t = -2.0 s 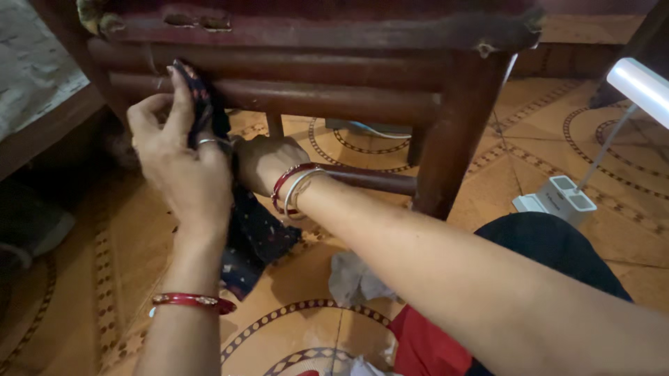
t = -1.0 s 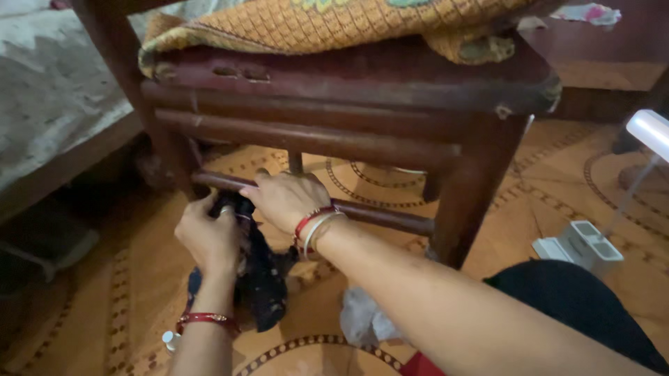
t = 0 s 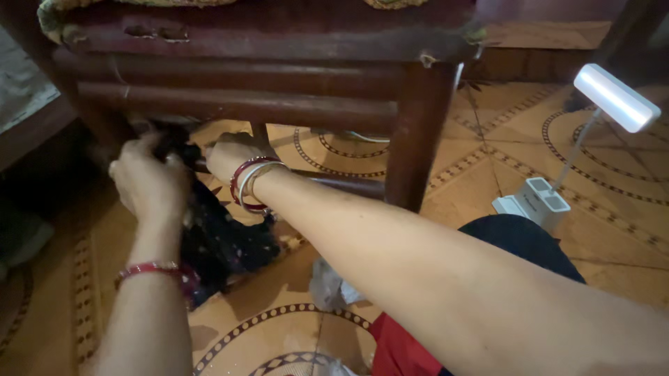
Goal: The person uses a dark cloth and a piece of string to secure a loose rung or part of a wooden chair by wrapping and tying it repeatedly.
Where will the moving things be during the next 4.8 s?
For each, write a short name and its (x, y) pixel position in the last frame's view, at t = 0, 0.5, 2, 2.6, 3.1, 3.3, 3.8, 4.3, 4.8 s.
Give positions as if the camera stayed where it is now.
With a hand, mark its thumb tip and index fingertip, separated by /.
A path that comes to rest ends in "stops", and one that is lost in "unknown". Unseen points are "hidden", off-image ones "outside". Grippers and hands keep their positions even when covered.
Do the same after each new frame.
dark patterned cloth: (211, 230) (242, 226) (228, 222) (223, 242) (225, 228) (212, 230) (261, 232) (238, 235) (284, 247)
left hand: (170, 158)/(160, 136) (204, 163)/(197, 136) (183, 183)/(176, 153) (179, 203)/(173, 173) (183, 165)/(177, 139) (164, 162)/(166, 134) (223, 171)/(225, 152) (201, 159)/(193, 136) (254, 152)/(242, 132)
right hand: (212, 153)/(219, 162) (224, 139)/(224, 138) (200, 123)/(211, 132) (198, 128)/(207, 120) (213, 120)/(228, 114) (206, 121)/(224, 110) (244, 121)/(239, 122) (261, 122)/(258, 128) (241, 130)/(239, 118)

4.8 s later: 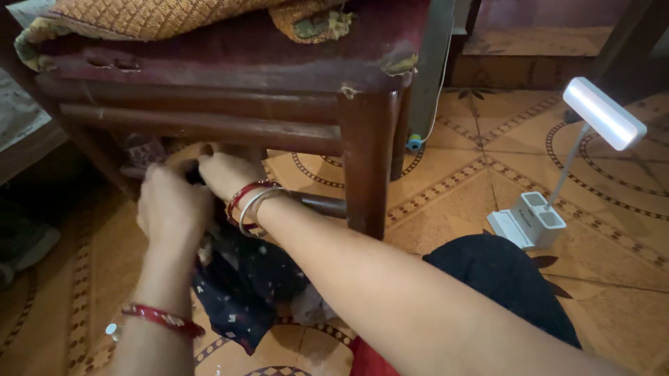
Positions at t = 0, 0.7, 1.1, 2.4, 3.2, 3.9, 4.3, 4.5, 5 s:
dark patterned cloth: (238, 272) (197, 257) (180, 249) (167, 257) (163, 213) (154, 226) (182, 228) (189, 228) (145, 213)
left hand: (207, 175)/(198, 154) (167, 186)/(163, 157) (148, 167)/(136, 146) (104, 220)/(80, 207) (109, 184)/(92, 162) (90, 176)/(81, 164) (123, 167)/(80, 148) (140, 182)/(94, 160) (80, 167)/(18, 125)
right hand: (201, 151)/(202, 138) (201, 192)/(199, 183) (203, 192)/(202, 182) (193, 187)/(193, 180) (198, 184)/(194, 175) (210, 193)/(198, 177) stops

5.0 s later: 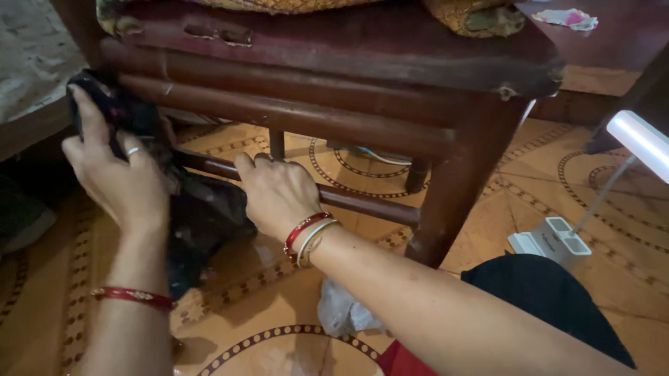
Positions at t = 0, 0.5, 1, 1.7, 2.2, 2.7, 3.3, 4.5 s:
dark patterned cloth: (188, 204) (208, 259) (209, 205) (207, 220) (226, 266) (201, 220) (220, 253) (194, 218)
left hand: (128, 148)/(78, 95) (173, 219)/(155, 190) (171, 150)/(133, 113) (158, 162)/(115, 132) (201, 232)/(185, 216) (163, 161)/(124, 129) (184, 208)/(179, 189) (156, 164)/(128, 124)
right hand: (259, 186)/(250, 174) (258, 185)/(251, 172) (259, 185)/(247, 168) (262, 185)/(248, 165) (257, 183)/(245, 164) (260, 186)/(245, 162) stops

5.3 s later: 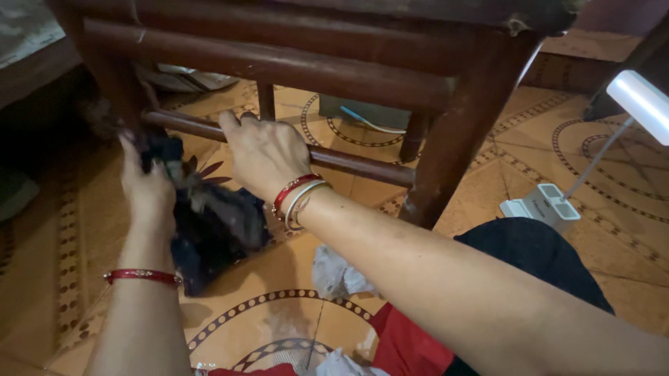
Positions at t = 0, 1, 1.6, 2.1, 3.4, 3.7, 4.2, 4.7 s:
dark patterned cloth: (204, 214) (221, 201) (208, 215) (225, 221) (207, 219) (236, 223) (224, 213) (213, 220)
left hand: (160, 162)/(124, 130) (184, 158)/(164, 103) (169, 134)/(147, 108) (208, 130)/(191, 110) (168, 130)/(148, 103) (217, 131)/(207, 115) (195, 120)/(182, 110) (185, 119)/(175, 104)
right hand: (244, 143)/(231, 121) (241, 148)/(226, 121) (241, 148)/(228, 127) (237, 150)/(228, 125) (216, 135)/(226, 125) (211, 127)/(217, 97) (211, 126)/(215, 99) (207, 127)/(206, 81)

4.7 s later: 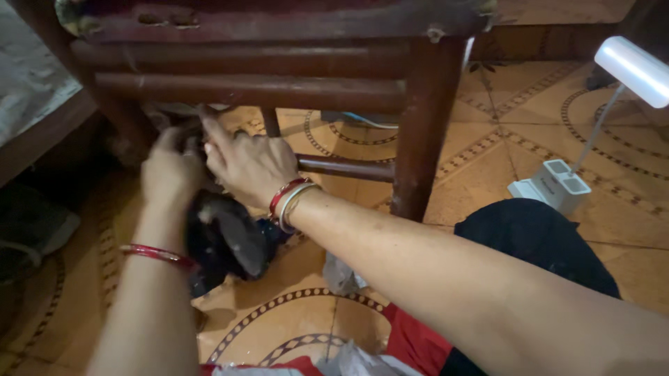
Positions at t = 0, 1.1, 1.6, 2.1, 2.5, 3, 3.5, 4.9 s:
dark patterned cloth: (225, 230) (223, 227) (266, 242) (247, 231) (270, 234) (227, 229) (244, 224) (252, 217)
left hand: (193, 139)/(184, 127) (190, 143)/(183, 126) (231, 140)/(219, 129) (217, 142)/(200, 130) (241, 169)/(189, 142) (333, 171)/(301, 136) (370, 173)/(346, 131) (221, 173)/(210, 129)
right hand: (211, 146)/(207, 104) (216, 135)/(231, 146) (223, 120)/(232, 138) (206, 136)/(200, 122) (221, 149)/(224, 142) (221, 130)/(223, 128) (239, 124)/(231, 124) (208, 130)/(212, 142)

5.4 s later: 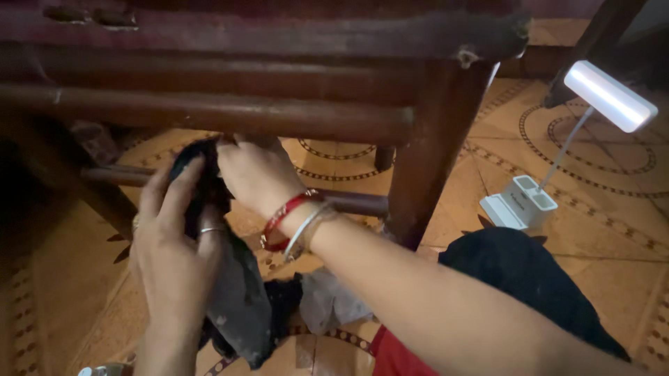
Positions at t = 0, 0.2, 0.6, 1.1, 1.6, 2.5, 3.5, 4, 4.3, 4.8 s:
dark patterned cloth: (232, 272) (178, 270) (229, 298) (158, 300) (198, 325) (178, 297) (241, 314) (146, 283) (211, 292) (200, 300)
left hand: (207, 211)/(196, 159) (125, 218)/(116, 159) (218, 230)/(213, 179) (118, 205)/(123, 170) (178, 213)/(180, 178) (173, 196)/(170, 185) (203, 227)/(191, 179) (97, 178)/(91, 151) (189, 223)/(181, 189) (146, 196)/(133, 168)
right hand: (219, 144)/(221, 144) (217, 139)/(220, 146) (204, 134)/(216, 122) (176, 183)/(190, 175) (187, 134)/(196, 137) (195, 150)/(203, 152) (190, 159)/(191, 164) (177, 154)/(180, 144) (188, 170)/(185, 162) (168, 165)/(170, 149)

